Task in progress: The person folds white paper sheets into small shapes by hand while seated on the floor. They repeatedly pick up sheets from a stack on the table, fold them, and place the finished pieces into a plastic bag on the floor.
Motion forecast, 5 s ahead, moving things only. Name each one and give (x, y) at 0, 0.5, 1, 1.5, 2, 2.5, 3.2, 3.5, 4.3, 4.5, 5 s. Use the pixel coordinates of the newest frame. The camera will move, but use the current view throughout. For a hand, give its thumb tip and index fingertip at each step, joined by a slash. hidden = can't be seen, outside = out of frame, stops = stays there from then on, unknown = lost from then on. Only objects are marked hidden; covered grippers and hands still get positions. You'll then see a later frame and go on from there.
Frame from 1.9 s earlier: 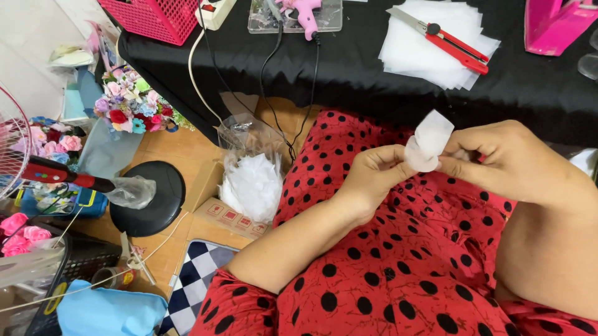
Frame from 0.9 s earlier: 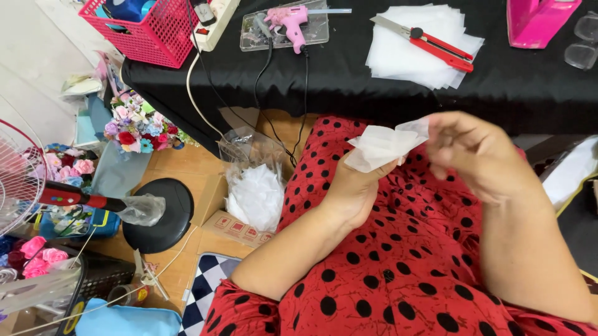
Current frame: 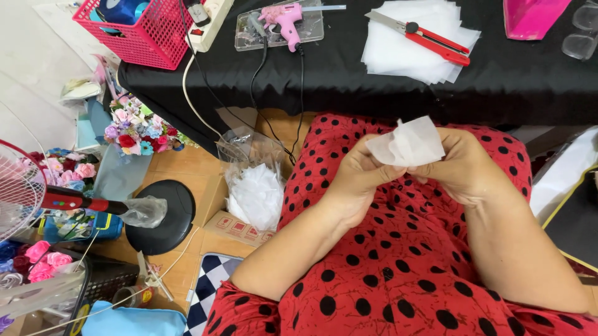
folded white paper sheet: (406, 145) (409, 138) (405, 143) (403, 148) (410, 138) (416, 141) (430, 130) (414, 146) (348, 150) (296, 145) (247, 158)
left hand: (401, 168)/(392, 145) (407, 165)/(402, 160) (396, 160)/(394, 153) (397, 161)/(394, 153) (394, 156)/(394, 146) (401, 165)/(403, 150) (420, 198)/(415, 147) (419, 202)/(418, 154) (354, 189)/(353, 173) (312, 163)/(320, 170) (256, 168)/(257, 157)
right hand: (408, 169)/(405, 155) (406, 160)/(413, 148) (411, 157)/(411, 153) (404, 158)/(400, 145) (402, 157)/(398, 133) (403, 157)/(406, 133) (410, 154)/(418, 102) (399, 169)/(410, 104) (331, 176)/(332, 117) (305, 179)/(302, 125) (258, 155)/(259, 149)

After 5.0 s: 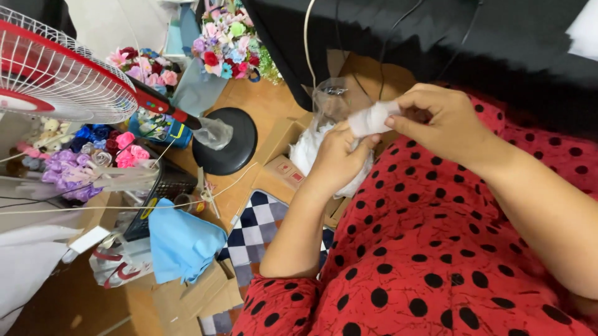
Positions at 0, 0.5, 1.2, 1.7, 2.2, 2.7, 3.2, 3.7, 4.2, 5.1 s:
folded white paper sheet: (372, 119) (337, 142) hidden hidden hidden hidden hidden hidden hidden hidden
thin white paper sheet: hidden hidden hidden outside outside outside outside (540, 158) (562, 157) (562, 134)
left hand: (379, 135)/(383, 122) (325, 141)/(321, 118) (419, 153)/(414, 119) (445, 162)/(443, 125) (448, 165)/(447, 128) (452, 166)/(449, 129) (457, 120)/(504, 112) (451, 112)/(586, 141) (510, 162)/(541, 100) (547, 146)/(541, 128)
right hand: (387, 120)/(391, 113) (361, 165)/(355, 139) (588, 48)/outside outside outside outside (597, 93)/outside (563, 158)/(569, 145) (560, 161)/outside (530, 161)/(554, 135)

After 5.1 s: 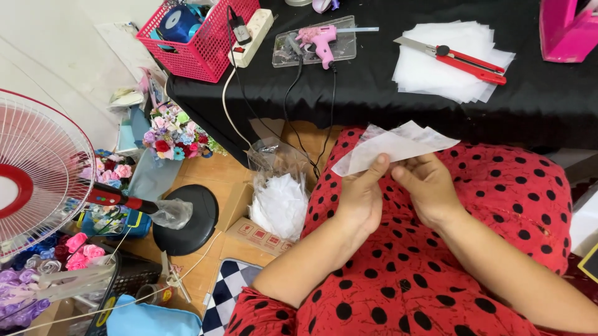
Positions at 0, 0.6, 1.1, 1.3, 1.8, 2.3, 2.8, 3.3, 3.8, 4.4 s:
thin white paper sheet: (392, 147) (397, 145) (396, 143) (403, 139) (392, 149) (399, 147) (410, 155) (413, 159) (408, 162) (416, 158)
left hand: (387, 157)/(384, 146) (390, 156)/(385, 148) (390, 156)/(384, 147) (402, 160)/(392, 148) (391, 159)/(381, 143) (401, 165)/(386, 154) (404, 171)/(392, 154) (411, 178)/(402, 172) (399, 171)/(396, 173) (405, 175)/(407, 171)
right hand: (391, 170)/(399, 148) (394, 158)/(396, 142) (398, 161)/(399, 154) (407, 159)/(410, 154) (403, 166)/(399, 165) (410, 164)/(408, 164) (410, 167)/(411, 168) (411, 173)/(415, 168) (406, 174)/(409, 175) (412, 168)/(418, 172)

